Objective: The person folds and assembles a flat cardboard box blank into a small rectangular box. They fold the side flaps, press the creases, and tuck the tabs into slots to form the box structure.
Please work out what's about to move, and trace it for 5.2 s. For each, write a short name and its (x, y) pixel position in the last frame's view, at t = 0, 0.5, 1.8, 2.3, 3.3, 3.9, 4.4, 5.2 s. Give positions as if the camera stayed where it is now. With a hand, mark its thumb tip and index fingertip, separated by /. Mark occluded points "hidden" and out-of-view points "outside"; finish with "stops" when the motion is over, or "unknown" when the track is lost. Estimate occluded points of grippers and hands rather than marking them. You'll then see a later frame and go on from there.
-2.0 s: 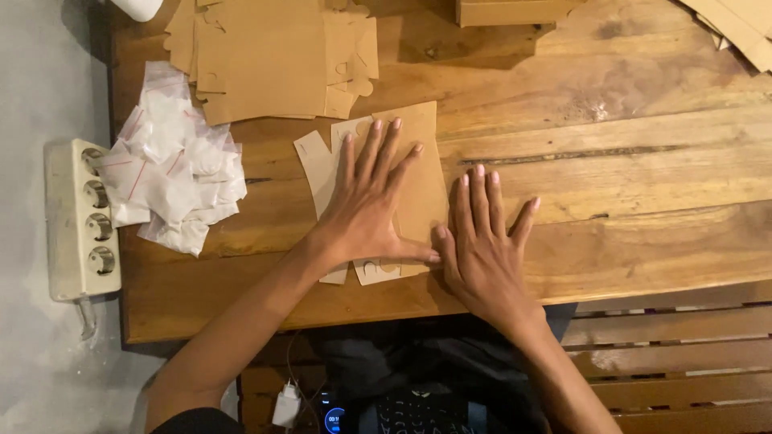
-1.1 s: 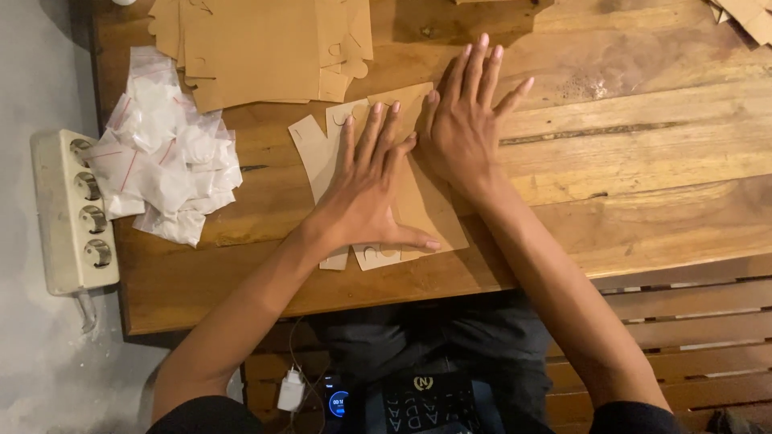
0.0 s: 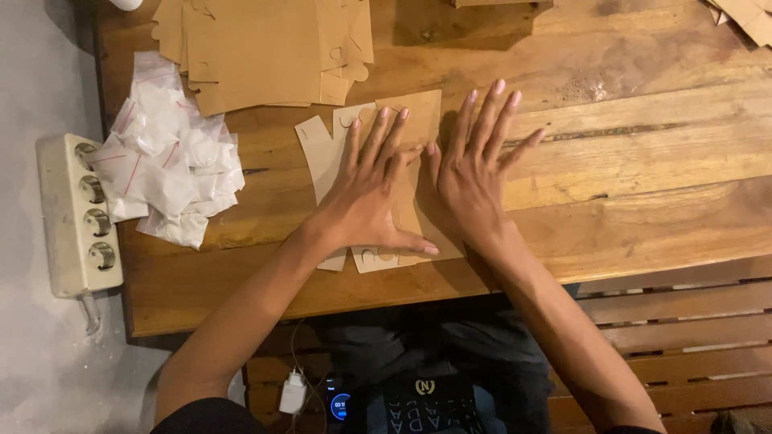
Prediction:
left hand: (438, 254)/(425, 139) (438, 254)/(415, 135) (440, 240)/(424, 144) (441, 238)/(423, 146) (437, 243)/(422, 145) (437, 240)/(420, 148) (437, 243)/(420, 148) (397, 176)/(390, 131)
right hand: (424, 137)/(473, 92) (450, 90)/(462, 31) (435, 85)/(466, 42) (438, 94)/(444, 55) (433, 161)/(474, 107) (437, 106)/(478, 58) (447, 229)/(493, 173) (428, 120)/(467, 66)

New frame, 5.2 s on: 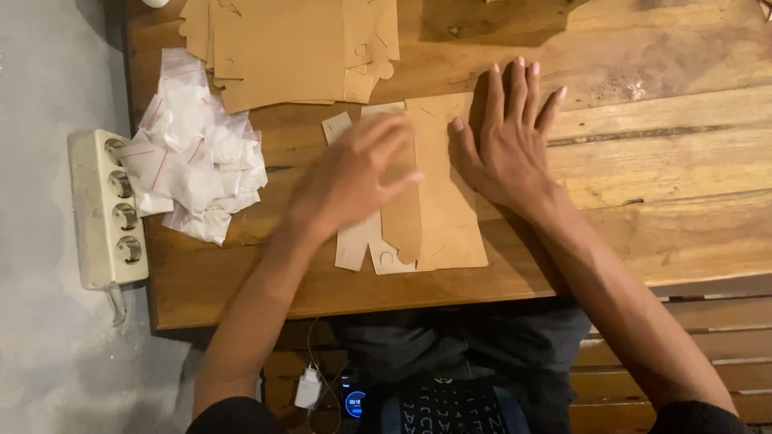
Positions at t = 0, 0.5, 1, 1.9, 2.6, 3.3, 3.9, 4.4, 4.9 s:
flat cardboard box blank: (414, 187) (405, 186) (407, 187) (416, 186) (465, 201) (485, 208) (498, 179) (504, 177) (486, 162)
left hand: (422, 178)/(415, 131) (394, 153)/(373, 130) (407, 181)/(385, 130) (388, 153)/(381, 119) (384, 150)/(446, 140) (495, 294)/(528, 209) (477, 268)/(500, 205) (475, 274)/(499, 215) (423, 230)/(418, 134)
right hand: (456, 120)/(498, 64) (469, 130)/(462, 92) (462, 202)/(462, 126) (472, 111)/(477, 84) (530, 83)/(510, 102) (532, 113)/(498, 126) (603, 127)/(579, 127) (570, 128)/(562, 135) (572, 127)/(613, 120)

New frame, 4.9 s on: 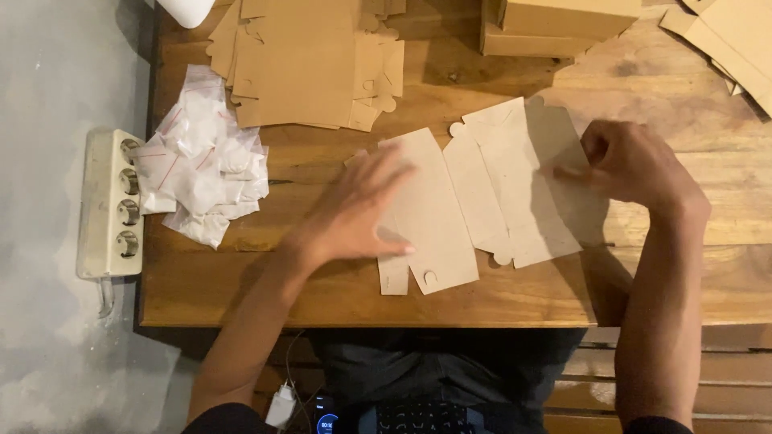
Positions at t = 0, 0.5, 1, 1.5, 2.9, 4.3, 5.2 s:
flat cardboard box blank: (476, 199) (468, 204) (423, 214) (458, 229) (458, 237) (462, 229) (460, 229)
left hand: (413, 256)/(416, 167) (382, 200)/(351, 169) (342, 129)/(329, 114) (419, 210)/(411, 161) (404, 219)/(364, 183) (423, 155)/(396, 107) (403, 237)/(363, 199)
right hand: (557, 176)/(594, 173) (453, 193)/(448, 152) (420, 218)/(416, 182) (537, 150)/(526, 113) (420, 178)/(402, 138) (429, 174)/(430, 126) (426, 169)/(422, 140)

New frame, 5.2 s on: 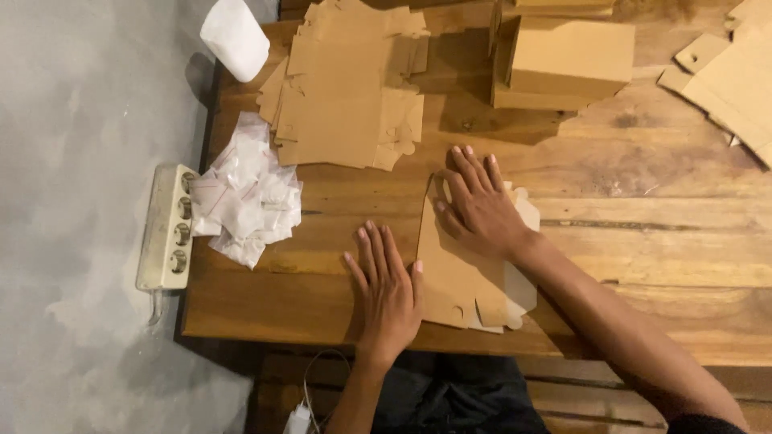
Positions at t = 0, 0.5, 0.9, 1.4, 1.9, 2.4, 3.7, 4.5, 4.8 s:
left hand: (418, 264)/(383, 228) (417, 265)/(388, 228) (415, 266)/(384, 232) (420, 219)/(392, 184) (424, 204)/(394, 168) (413, 276)/(375, 240) (423, 241)/(391, 203) (421, 252)/(385, 214) (422, 218)/(390, 181)

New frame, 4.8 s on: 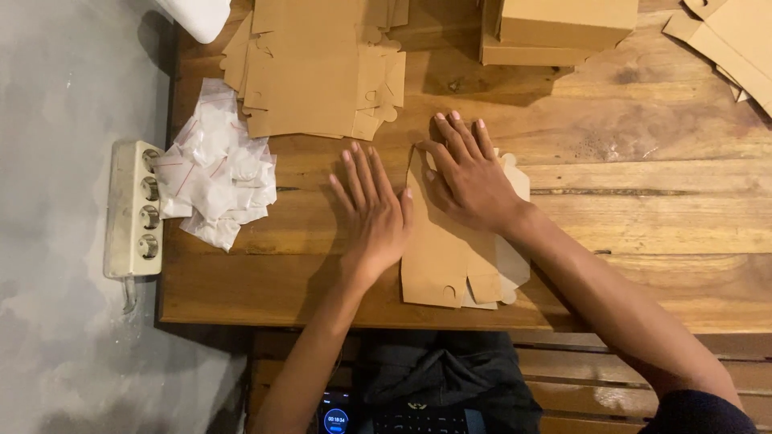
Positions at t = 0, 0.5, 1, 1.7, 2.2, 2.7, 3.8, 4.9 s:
left hand: (406, 192)/(370, 153) (406, 195)/(377, 154) (399, 266)/(365, 223) (408, 169)/(367, 124) (402, 196)/(366, 154) (417, 276)/(376, 234) (407, 189)/(369, 152) (406, 201)/(372, 162)

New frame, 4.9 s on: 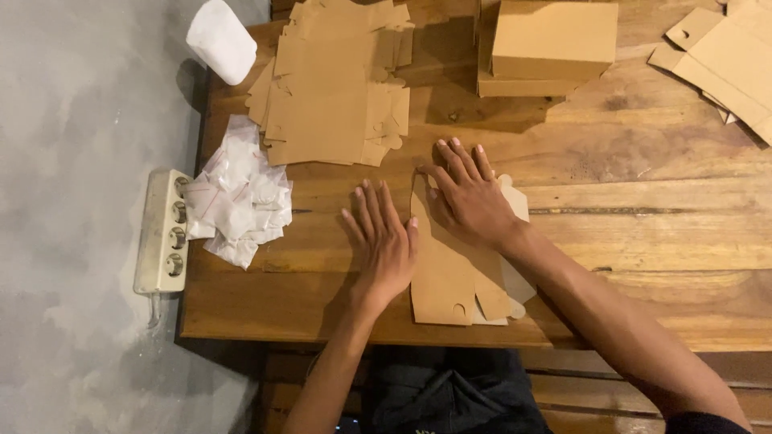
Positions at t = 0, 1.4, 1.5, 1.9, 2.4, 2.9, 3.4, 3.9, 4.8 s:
flat cardboard box blank: (467, 251) (468, 250) (468, 249) (469, 245) (421, 244) (419, 240) (419, 241) (423, 238) (433, 241)
left hand: (411, 220)/(379, 185) (439, 226)/(402, 185) (483, 245)/(439, 194) (466, 257)/(453, 186) (391, 251)/(358, 199) (431, 271)/(416, 231) (434, 277)/(415, 233) (463, 305)/(458, 282) (446, 246)/(451, 249)
right hand: (431, 194)/(429, 173) (464, 158)/(450, 140) (484, 144)/(469, 125) (557, 125)/(518, 111) (537, 127)/(512, 117) (502, 138)/(496, 139) (511, 275)/(505, 240) (537, 305)/(517, 285) (521, 283)/(515, 281)

